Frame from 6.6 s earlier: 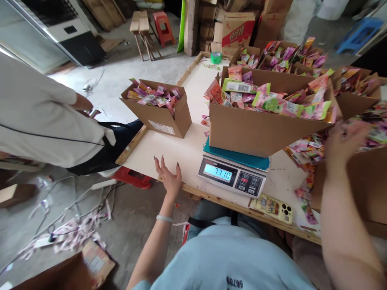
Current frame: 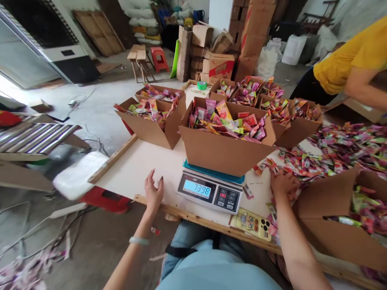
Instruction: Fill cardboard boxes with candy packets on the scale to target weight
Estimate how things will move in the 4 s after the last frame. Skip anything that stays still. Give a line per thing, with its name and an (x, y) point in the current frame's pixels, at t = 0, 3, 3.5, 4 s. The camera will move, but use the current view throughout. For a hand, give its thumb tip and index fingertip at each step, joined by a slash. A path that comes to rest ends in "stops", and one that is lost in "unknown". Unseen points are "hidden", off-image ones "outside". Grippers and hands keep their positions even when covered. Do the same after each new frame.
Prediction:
open cardboard box of candy packets: (227, 141) (218, 144) (128, 142) (136, 134)
left hand: (161, 178)/(155, 170) (180, 162)/(183, 152) unknown

